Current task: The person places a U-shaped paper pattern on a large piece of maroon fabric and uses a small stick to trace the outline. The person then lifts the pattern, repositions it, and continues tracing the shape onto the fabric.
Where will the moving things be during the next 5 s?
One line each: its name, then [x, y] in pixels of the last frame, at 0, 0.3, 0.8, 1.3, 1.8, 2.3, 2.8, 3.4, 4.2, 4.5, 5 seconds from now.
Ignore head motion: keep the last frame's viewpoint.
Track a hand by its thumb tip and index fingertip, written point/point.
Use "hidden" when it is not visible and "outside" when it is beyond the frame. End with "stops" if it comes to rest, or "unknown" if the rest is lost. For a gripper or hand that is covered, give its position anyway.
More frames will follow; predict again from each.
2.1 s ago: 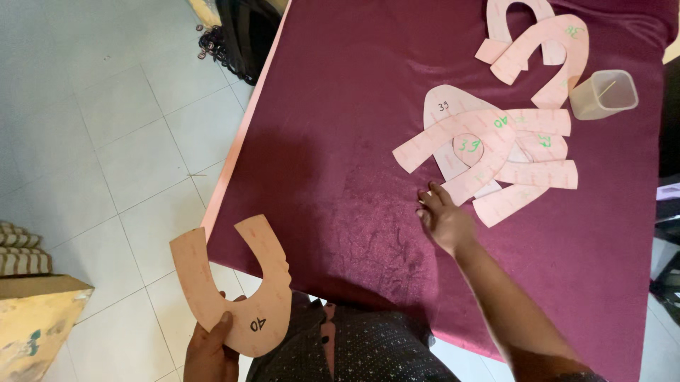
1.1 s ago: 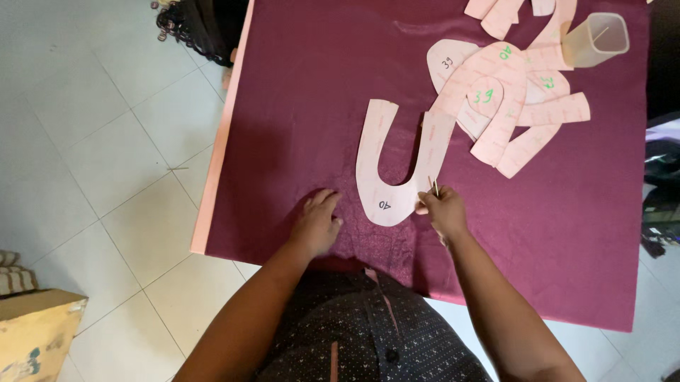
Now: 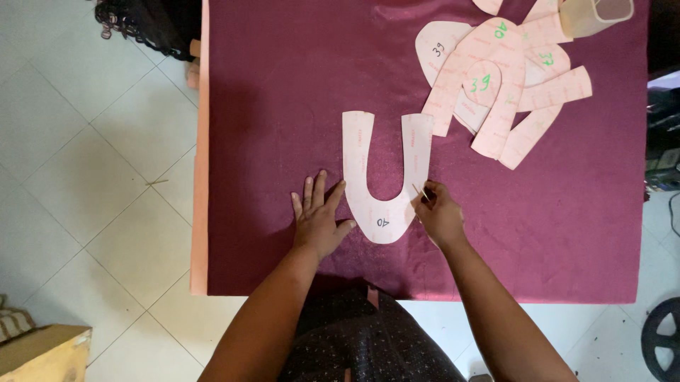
small thin tracing stick: [422, 193] [446, 178] [459, 113] [440, 178] [439, 178] [432, 180] [431, 181] [436, 180] stops
U-shaped paper pattern with green 40: [494, 48] [494, 48] [493, 36] [517, 73] stops
left hand: [357, 223]/[344, 178] [355, 224]/[343, 179] [359, 223]/[338, 186] [348, 214]/[340, 183] [345, 205]/[348, 178] [353, 213]/[345, 180] [352, 215]/[342, 181] [343, 208]/[345, 180] [360, 220]/[345, 186] stops
right hand: [411, 194]/[429, 175] [431, 174]/[437, 169] [433, 107]/[449, 100] [416, 182]/[426, 161] [414, 190]/[428, 159] [412, 192]/[426, 161] [412, 191]/[425, 161] [419, 190]/[428, 161] stops

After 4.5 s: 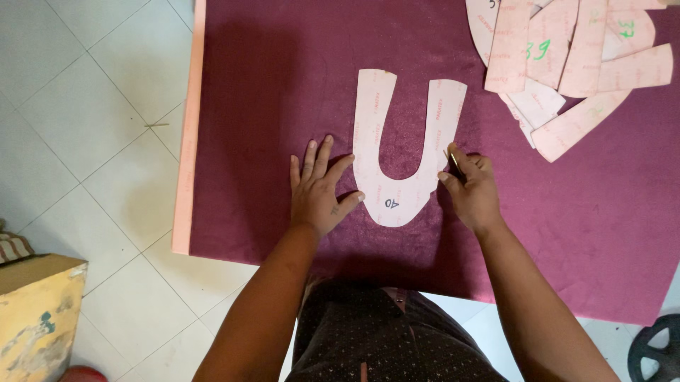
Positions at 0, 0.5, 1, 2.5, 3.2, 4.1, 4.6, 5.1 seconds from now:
small thin tracing stick: [455, 162] [456, 161] [456, 161] [453, 163] [460, 166] [371, 159] [368, 104] [372, 104]
left hand: [364, 196]/[352, 156] [364, 194]/[354, 154] [353, 183]/[355, 152] [362, 193]/[353, 153] [375, 207]/[379, 167] [406, 215]/[395, 190] [396, 209]/[388, 167] [383, 200]/[382, 145]
right hand: [436, 172]/[448, 139] [437, 172]/[450, 140] [438, 172]/[450, 141] [434, 173]/[447, 141] [445, 179]/[458, 152] [368, 157]/[364, 152] [364, 103]/[364, 99] [368, 93]/[368, 86]

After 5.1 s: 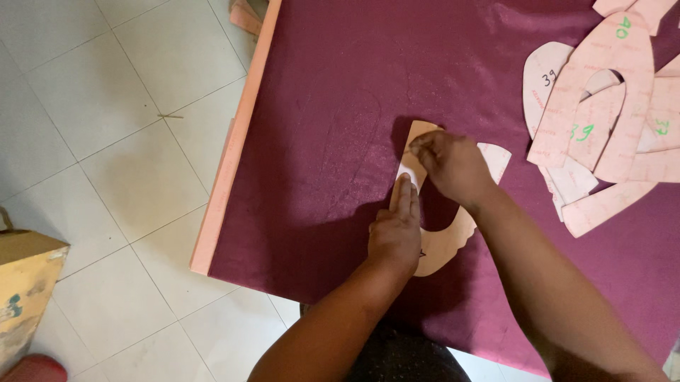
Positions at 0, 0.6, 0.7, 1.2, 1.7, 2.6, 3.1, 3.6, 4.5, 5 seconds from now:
small thin tracing stick: [412, 151] [419, 126] [421, 122] [426, 121] [428, 125] [451, 135] [451, 136] [432, 159] [448, 139] [439, 155]
left hand: [398, 238]/[406, 185] [401, 228]/[409, 192] [403, 219]/[408, 190] [395, 208]/[412, 157] [394, 208]/[413, 158] [392, 204]/[412, 157] [383, 207]/[411, 158] [387, 231]/[415, 157] stops
right hand: [411, 140]/[410, 133] [415, 115]/[418, 107] [415, 114]/[417, 107] [418, 109]/[422, 104] [426, 120]/[425, 114] [453, 132]/[458, 131] [453, 132]/[457, 132] [430, 164]/[433, 159] [447, 149]/[450, 145] [445, 161]/[443, 156]

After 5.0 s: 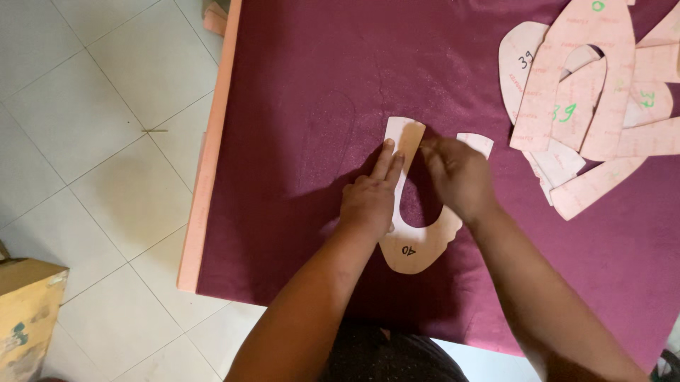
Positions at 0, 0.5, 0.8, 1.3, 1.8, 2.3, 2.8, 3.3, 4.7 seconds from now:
small thin tracing stick: [424, 147] [412, 227] [414, 227] [436, 222] [433, 227] [446, 175] [446, 165] [442, 159] [479, 140]
left hand: [380, 232]/[398, 153] [379, 218]/[398, 148] [380, 229]/[396, 149] [380, 230]/[392, 146] [378, 229]/[392, 146] [374, 187]/[388, 155] [390, 203]/[416, 168] [387, 211]/[436, 170] [383, 218]/[437, 170]
right hand: [430, 153]/[428, 149] [420, 236]/[416, 227] [423, 236]/[419, 229] [442, 229]/[444, 223] [435, 236]/[436, 231] [453, 189]/[455, 184] [454, 171]/[454, 167] [454, 154]/[455, 150] [478, 144]/[479, 139]

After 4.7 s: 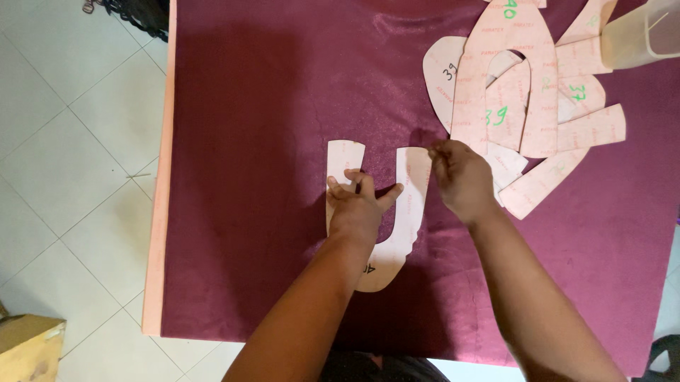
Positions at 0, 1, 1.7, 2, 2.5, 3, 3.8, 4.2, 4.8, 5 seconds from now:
small thin tracing stick: [433, 150] [438, 160] [420, 230] [435, 167] [427, 201] [417, 235] [419, 236] [417, 242] [415, 246] [415, 250]
left hand: [351, 238]/[398, 183] [352, 231]/[399, 182] [355, 223]/[399, 179] [348, 232]/[396, 182] [349, 222]/[396, 179] [349, 226]/[396, 179] [347, 232]/[396, 178] [345, 225]/[396, 176] [347, 232]/[396, 178] [347, 232]/[396, 178]
right hand: [432, 154]/[434, 149] [440, 164]/[440, 160] [429, 223]/[427, 230] [447, 168]/[440, 168] [434, 194]/[432, 196] [424, 232]/[423, 228] [424, 247]/[422, 241] [420, 250]/[419, 246] [418, 258]/[418, 252] [418, 259]/[419, 255]

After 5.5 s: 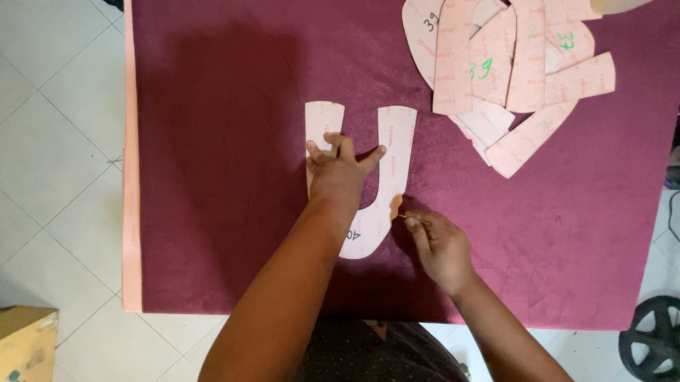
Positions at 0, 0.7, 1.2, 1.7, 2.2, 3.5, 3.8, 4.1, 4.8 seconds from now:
small thin tracing stick: [404, 216] [397, 222] [410, 190] [400, 221] [399, 222] [371, 259] [352, 262] [351, 258] [349, 256]
left hand: [335, 203]/[382, 145] [334, 203]/[382, 144] [335, 205]/[382, 145] [335, 211]/[384, 144] [334, 209]/[384, 143] [339, 198]/[385, 139] [342, 193]/[381, 137] [343, 189]/[376, 138] [337, 188]/[375, 135]
right hand: [411, 220]/[412, 215] [399, 230]/[400, 227] [418, 187]/[416, 187] [406, 233]/[405, 228] [403, 229]/[403, 225] [382, 267]/[376, 257] [358, 264]/[355, 257] [361, 275]/[354, 263] [364, 265]/[356, 255]

